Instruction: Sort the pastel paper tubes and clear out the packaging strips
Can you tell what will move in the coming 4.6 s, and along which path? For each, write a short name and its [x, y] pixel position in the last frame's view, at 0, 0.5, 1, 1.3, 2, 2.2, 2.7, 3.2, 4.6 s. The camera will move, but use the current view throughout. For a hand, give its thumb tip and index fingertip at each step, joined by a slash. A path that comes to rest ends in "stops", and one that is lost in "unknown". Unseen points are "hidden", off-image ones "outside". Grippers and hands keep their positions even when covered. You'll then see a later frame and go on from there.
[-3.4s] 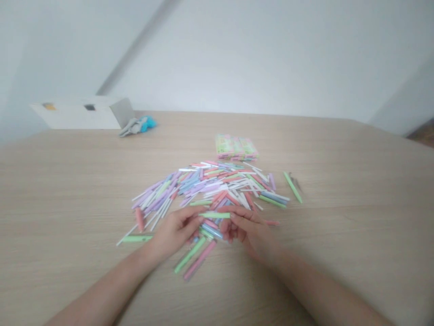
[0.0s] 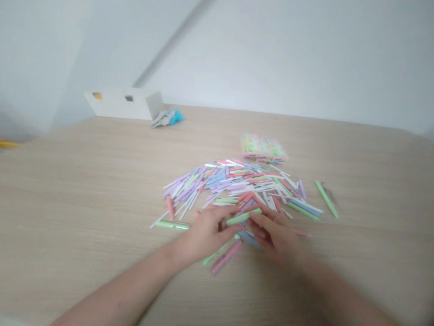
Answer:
green pen barrel with silver band: [243, 217] [251, 218] [252, 217] [249, 219] [239, 213] [238, 212] [230, 203] [235, 212] [230, 223]
left hand: [240, 226]/[246, 212] [239, 227]/[244, 219] [238, 223]/[243, 220] [241, 231]/[245, 216] [231, 215]/[231, 209] [228, 210]/[228, 206] [216, 195]/[217, 193] [226, 213]/[228, 206] [237, 223]/[241, 220]
right hand: [250, 213]/[250, 217] [259, 218]/[256, 216] [260, 217]/[259, 215] [255, 217]/[254, 219] [253, 213]/[247, 213] [251, 217]/[247, 214] [257, 215]/[252, 212] [248, 226]/[247, 232] [255, 228]/[249, 218]

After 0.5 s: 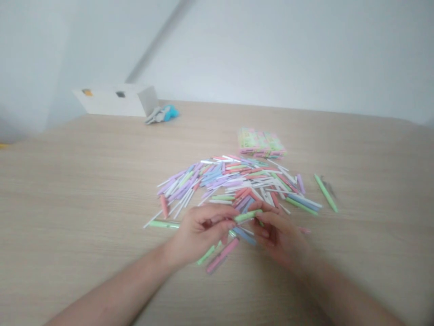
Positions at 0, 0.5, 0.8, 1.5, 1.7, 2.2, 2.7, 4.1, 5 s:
green pen barrel with silver band: [247, 216] [248, 215] [245, 216] [234, 210] [233, 209] [225, 200] [230, 210] [225, 221] [223, 218]
left hand: [234, 225]/[239, 216] [233, 221]/[238, 218] [235, 230]/[240, 214] [225, 213]/[225, 207] [222, 208]/[223, 204] [210, 192]/[212, 190] [220, 211]/[222, 204] [232, 220]/[237, 218] [230, 214]/[231, 212]
right hand: [255, 215]/[252, 213] [256, 214]/[255, 212] [250, 214]/[250, 217] [249, 210]/[243, 210] [247, 214]/[243, 211] [253, 212]/[248, 209] [244, 223]/[243, 229] [250, 225]/[244, 216] [252, 215]/[248, 206]

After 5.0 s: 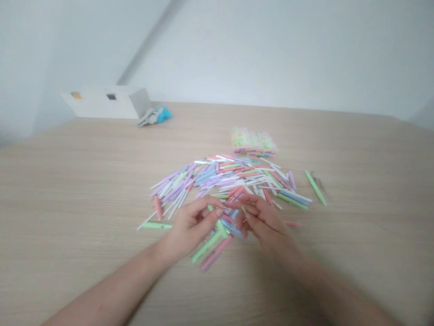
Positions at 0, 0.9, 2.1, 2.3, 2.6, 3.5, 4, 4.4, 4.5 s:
green pen barrel with silver band: [216, 216] [216, 216] [217, 218] [217, 218] [217, 218] [217, 220] [218, 221] stops
small green pen clip: [243, 211] [233, 214] [233, 218] stops
left hand: [222, 212]/[223, 210] [223, 213]/[225, 210] [224, 217]/[227, 216] [224, 217]/[228, 217] [224, 217]/[229, 216] [224, 220]/[230, 220] [225, 222]/[232, 222] stops
right hand: [243, 212]/[240, 203] [239, 221]/[233, 216] [241, 221]/[237, 219] [241, 222]/[237, 220] [241, 222]/[237, 221] [238, 221]/[236, 223] [241, 222]/[235, 221] [243, 222]/[230, 215] [243, 221]/[230, 215]

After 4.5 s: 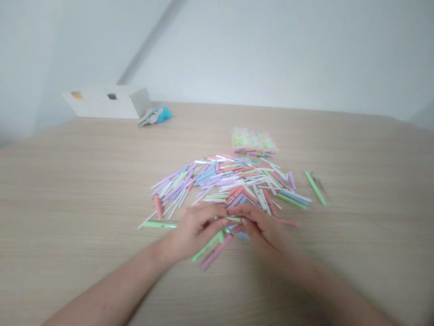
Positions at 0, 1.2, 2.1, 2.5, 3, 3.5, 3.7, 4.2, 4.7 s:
green pen barrel with silver band: [220, 223] [216, 211] [222, 207] [223, 207] [226, 210] [229, 214] [224, 202] [209, 186] [210, 187]
left hand: [226, 222]/[231, 223] [213, 200]/[218, 195] [219, 202]/[217, 199] [220, 203]/[216, 203] [223, 208]/[218, 207] [227, 220]/[233, 222] [223, 209]/[225, 211] [209, 190]/[209, 198] [209, 191]/[209, 198]
right hand: [243, 221]/[230, 215] [242, 215]/[241, 222] [239, 216]/[236, 219] [241, 215]/[236, 213] [241, 212]/[238, 211] [241, 209]/[239, 211] [246, 201]/[243, 202] [230, 188]/[228, 192] [227, 190]/[226, 191]

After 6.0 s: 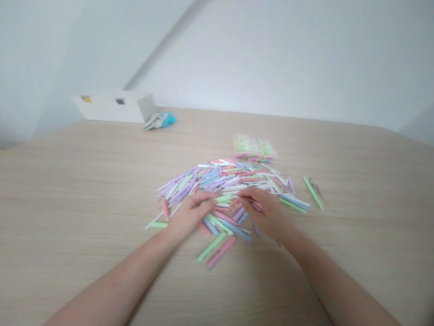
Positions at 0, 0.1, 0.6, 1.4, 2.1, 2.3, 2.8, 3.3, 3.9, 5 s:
green pen barrel with silver band: [223, 199] [224, 199] [223, 208] [223, 201] [223, 204] [222, 202] [222, 204] [215, 194] [200, 178] [195, 174]
white pen refill: [244, 199] [244, 199] [245, 207] [250, 197] [245, 198] [243, 198] [238, 199] [229, 183] [212, 166] [208, 160]
left hand: [219, 201]/[220, 199] [219, 203]/[221, 201] [225, 211]/[228, 208] [219, 204]/[220, 203] [222, 205]/[224, 204] [222, 205]/[223, 203] [225, 208]/[226, 209] [214, 195]/[215, 200] [201, 181]/[200, 191] [196, 177]/[193, 190]
right hand: [244, 200]/[237, 198] [245, 201]/[237, 199] [243, 208]/[232, 198] [254, 201]/[254, 197] [251, 196]/[253, 198] [249, 195]/[251, 198] [245, 196]/[246, 198] [227, 219]/[224, 219] [229, 225]/[223, 229] [229, 199]/[229, 203]

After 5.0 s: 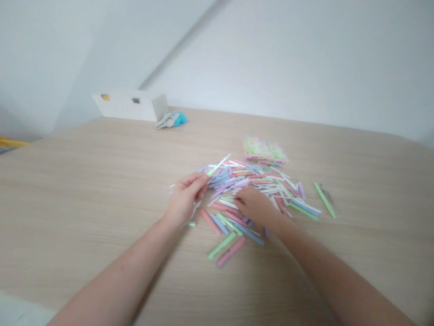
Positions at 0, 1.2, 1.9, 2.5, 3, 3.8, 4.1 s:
green pen barrel with silver band: [210, 174] [228, 204] [229, 206] [232, 209] [229, 214] stops
white pen refill: [222, 161] [246, 201] [248, 205] [247, 208] hidden hidden hidden
green tapered pen barrel: [231, 200] [280, 201] [282, 203] [273, 208] [263, 214] stops
left hand: [210, 177]/[207, 189] [227, 206]/[227, 207] [229, 208]/[229, 209] [233, 211]/[234, 213] [239, 217]/[241, 215] stops
right hand: [238, 200]/[238, 204] [283, 206]/[277, 200] [286, 206]/[280, 200] [276, 212]/[271, 205] [265, 218]/[257, 213] [264, 216]/[265, 231] [263, 221]/[263, 220]

